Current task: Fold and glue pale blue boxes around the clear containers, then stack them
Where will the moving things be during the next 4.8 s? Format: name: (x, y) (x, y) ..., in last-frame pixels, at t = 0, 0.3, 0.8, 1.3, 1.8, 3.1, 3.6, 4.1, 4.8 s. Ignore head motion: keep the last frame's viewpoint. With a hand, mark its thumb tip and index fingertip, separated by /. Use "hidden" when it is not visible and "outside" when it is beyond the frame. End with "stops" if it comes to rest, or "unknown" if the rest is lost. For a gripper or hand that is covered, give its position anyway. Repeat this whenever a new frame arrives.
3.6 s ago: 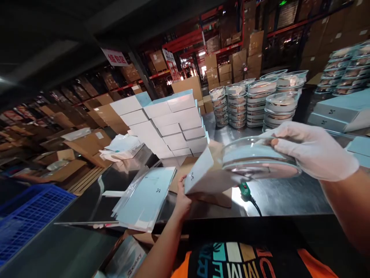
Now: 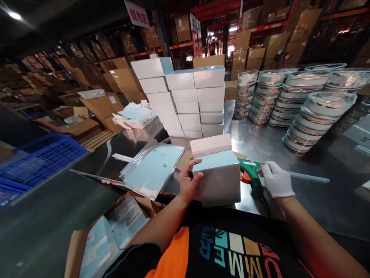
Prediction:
pale blue box: (217, 176) (221, 178) (215, 181) (225, 185) (226, 184) (182, 68) stops
pale blue box: (155, 168) (155, 168) (155, 168) (155, 168) (155, 168) (155, 168) (155, 168) (155, 168) (160, 144)
left hand: (202, 174)/(200, 162) (211, 183)/(208, 167) (212, 189)/(214, 178) (217, 199)/(226, 189) (216, 195)/(204, 157) (171, 69)/(171, 79) (186, 77)/(180, 76) (164, 166)/(157, 157) (150, 135)/(147, 140)
right hand: (258, 161)/(257, 167) (231, 165)/(227, 156) (234, 182)/(229, 175) (234, 190)/(230, 173) (232, 200)/(233, 186) unknown

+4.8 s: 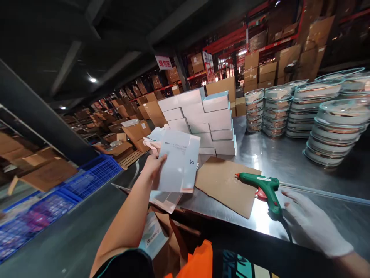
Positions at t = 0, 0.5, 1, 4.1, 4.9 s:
pale blue box: (176, 161) (241, 189) (237, 187) (240, 203) (241, 205)
left hand: (169, 154)/(167, 158) (222, 194)/(222, 165) unknown
right hand: (285, 201)/(279, 195) (256, 189)/(249, 169) (251, 190)/(245, 166) (252, 176)/(246, 172) (253, 192)/(245, 186)

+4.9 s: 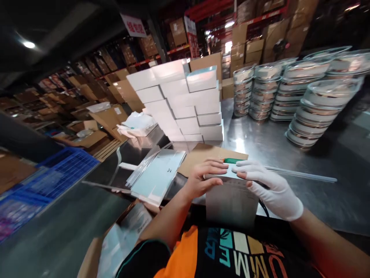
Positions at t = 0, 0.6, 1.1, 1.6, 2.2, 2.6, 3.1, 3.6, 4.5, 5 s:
pale blue box: (231, 195) (217, 175) (208, 153) (220, 160) (232, 176) (226, 177) (220, 179) (214, 174) (220, 176) (218, 179)
clear lidded container: (331, 92) (331, 92) (335, 93) (323, 99) (231, 156) (223, 165) hidden hidden hidden hidden
green hot glue gun: (232, 161) (232, 161) (232, 161) (232, 161) (232, 161) (242, 174) (252, 185) (265, 156) (257, 170) (252, 178)
left hand: (225, 185)/(227, 176) (211, 156)/(205, 140) (202, 170)/(188, 154) (208, 182)/(196, 163) (225, 201)/(214, 178) (212, 188)/(214, 176) (208, 186)/(203, 171) (198, 177)/(197, 165) (209, 177)/(204, 165) (199, 172)/(201, 163)
right hand: (245, 183)/(237, 177) (273, 123)/(278, 101) (347, 90)/(350, 100) (337, 94)/(338, 100) (250, 177)/(262, 141) (239, 171)/(236, 165) (242, 170)/(246, 165) (260, 175)/(269, 165) unknown

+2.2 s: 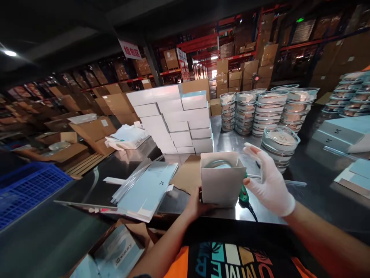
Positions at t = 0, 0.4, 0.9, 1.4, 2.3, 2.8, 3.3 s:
pale blue box: (221, 183) (218, 183) (214, 185) (209, 181) (214, 183) (212, 186) (216, 188)
clear lidded container: (220, 165) (214, 171) hidden hidden hidden hidden hidden
green hot glue gun: (244, 193) (242, 192) (240, 191) (251, 163) (245, 177) (242, 184) hidden
left hand: (216, 208)/(206, 187) (205, 192)/(206, 182) (201, 191)/(196, 178) (192, 183)/(190, 173) (202, 182)/(197, 173) (193, 178)/(194, 171) (197, 186)/(191, 175)
right hand: (235, 178)/(243, 149) (227, 176)/(225, 172) (230, 177)/(233, 173) (245, 181)/(251, 172) unknown

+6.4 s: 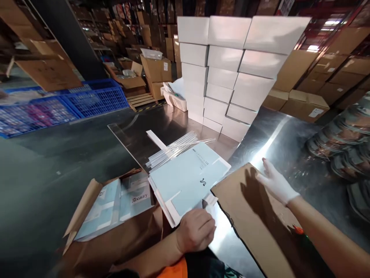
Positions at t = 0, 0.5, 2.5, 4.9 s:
pale blue box: (188, 179) (188, 179) outside outside
left hand: (212, 226)/(218, 224) (212, 195)/(208, 185) outside unknown
right hand: (254, 171)/(258, 158) outside unknown

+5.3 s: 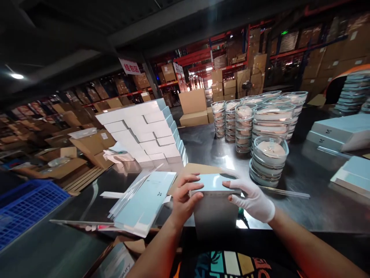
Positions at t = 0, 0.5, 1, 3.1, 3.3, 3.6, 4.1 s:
pale blue box: (216, 201) (218, 206) (211, 173) (236, 154) (222, 162) (212, 185) (209, 186)
clear lidded container: (270, 150) (270, 150) (273, 151) hidden (289, 138) (242, 161) hidden
left hand: (201, 194)/(199, 184) (201, 207)/(210, 183) (208, 191)/(211, 183) (222, 177)/(218, 161) (209, 187)/(199, 168) (200, 207)/(190, 187) (203, 213)/(194, 195)
right hand: (228, 196)/(222, 184) (230, 197)/(233, 162) (274, 155)/(270, 155) unknown

